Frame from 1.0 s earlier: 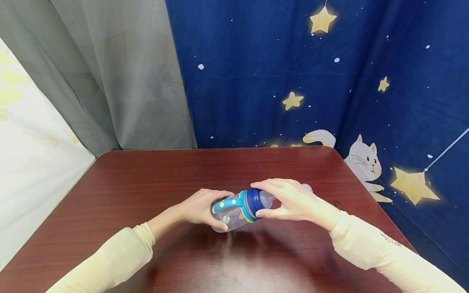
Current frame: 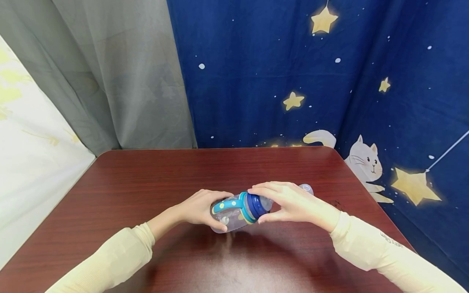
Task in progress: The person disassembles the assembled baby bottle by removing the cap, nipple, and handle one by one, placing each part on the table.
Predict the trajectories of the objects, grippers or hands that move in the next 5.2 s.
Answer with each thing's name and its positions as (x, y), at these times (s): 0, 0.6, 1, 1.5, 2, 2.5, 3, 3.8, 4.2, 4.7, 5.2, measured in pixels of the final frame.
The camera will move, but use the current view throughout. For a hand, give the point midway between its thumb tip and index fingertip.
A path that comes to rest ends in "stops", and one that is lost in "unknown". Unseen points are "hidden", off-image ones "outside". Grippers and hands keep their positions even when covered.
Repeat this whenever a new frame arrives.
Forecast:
blue nipple collar with straw: (259, 204) (259, 205) (261, 204) (262, 202) (265, 192) (267, 183) (270, 172) (274, 156) (278, 148) (284, 139) (294, 135)
right hand: (251, 208) (251, 210) (253, 209) (255, 207) (258, 197) (261, 188) (263, 177) (266, 161) (269, 151) (276, 142) (286, 138)

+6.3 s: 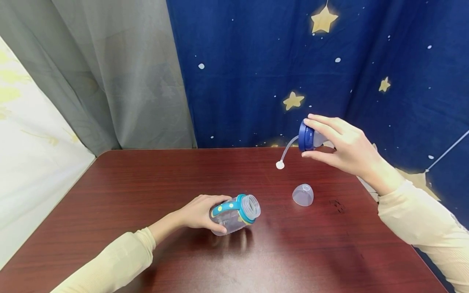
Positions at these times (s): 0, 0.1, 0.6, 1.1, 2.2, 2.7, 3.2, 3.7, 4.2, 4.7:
blue nipple collar with straw: (309, 137) (310, 139) (312, 149) (312, 161) (309, 178) (308, 185) (305, 193) (309, 200) (312, 206) (313, 211)
right hand: (302, 139) (302, 140) (304, 152) (306, 164) (302, 181) (301, 189) (298, 197) (302, 203) (305, 210) (306, 216)

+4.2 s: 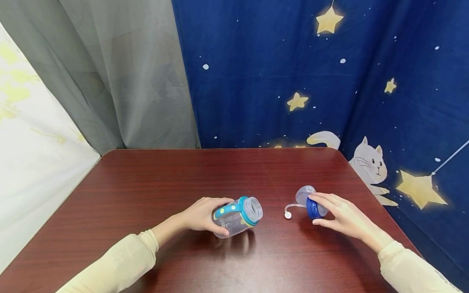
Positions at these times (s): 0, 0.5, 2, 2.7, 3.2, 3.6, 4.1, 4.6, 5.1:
blue nipple collar with straw: (316, 208) (317, 213) (314, 221) stops
right hand: (309, 211) (310, 218) (305, 223) (283, 211) (264, 218) (256, 223) stops

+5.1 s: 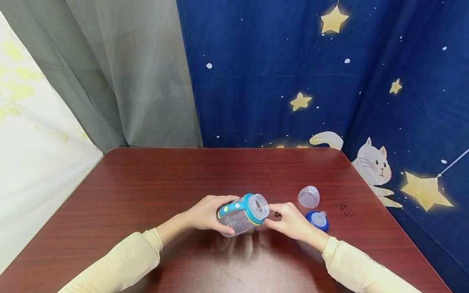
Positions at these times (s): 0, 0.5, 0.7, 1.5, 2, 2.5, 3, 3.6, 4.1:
teal and yellow bottle handle ring: (253, 209) (254, 209) (254, 209) (258, 206) (264, 198) (268, 192) (272, 186) (274, 175) (277, 165)
right hand: (258, 220) (259, 218) (259, 218) (263, 211) (271, 204) (274, 197) (278, 191) (281, 180) (284, 171)

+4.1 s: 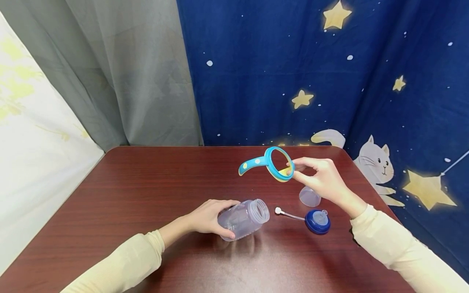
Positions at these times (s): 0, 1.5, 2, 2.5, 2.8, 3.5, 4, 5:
teal and yellow bottle handle ring: (278, 164) (272, 141) (269, 141) (264, 146) (263, 150) (260, 154) (257, 156) (255, 161)
right hand: (286, 171) (281, 152) (277, 153) (273, 157) (271, 160) (267, 164) (265, 166) (263, 171)

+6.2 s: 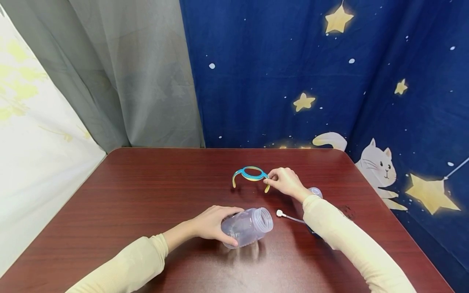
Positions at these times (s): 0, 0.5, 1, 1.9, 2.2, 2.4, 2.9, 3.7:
right hand: (261, 182) (260, 185) (260, 188) (262, 189) (262, 190) (261, 190) (263, 183) (267, 170)

